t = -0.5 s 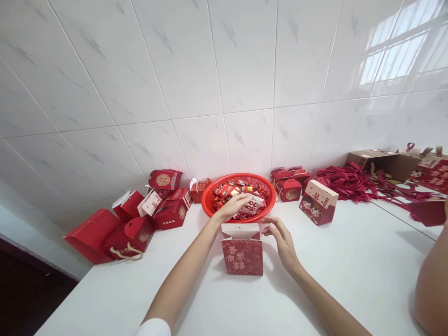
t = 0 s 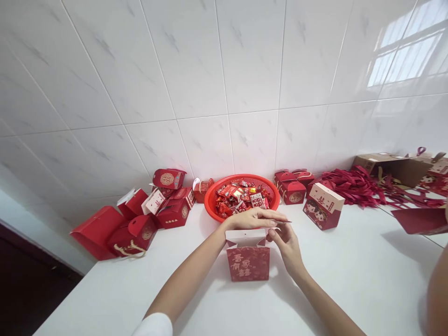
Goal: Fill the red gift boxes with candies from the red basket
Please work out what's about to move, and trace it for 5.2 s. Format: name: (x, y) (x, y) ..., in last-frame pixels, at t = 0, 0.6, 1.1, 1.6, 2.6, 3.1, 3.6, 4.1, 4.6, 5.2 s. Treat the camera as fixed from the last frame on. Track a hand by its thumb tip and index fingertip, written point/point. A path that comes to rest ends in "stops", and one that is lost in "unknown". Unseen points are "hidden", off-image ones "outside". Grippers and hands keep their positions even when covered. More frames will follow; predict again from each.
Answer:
white and red patterned candy packet: (279, 221) (276, 222) (277, 226) (274, 226) (275, 226) (275, 226) (275, 226) (274, 228) stops
left hand: (279, 226)/(289, 224) (231, 193)/(237, 193) (222, 207)/(229, 201) (223, 193)/(227, 192) (224, 201)/(228, 194) (237, 223)/(241, 214) (238, 224)/(240, 223) (242, 210)/(242, 207) (244, 210)/(249, 205) (244, 214)/(246, 212)

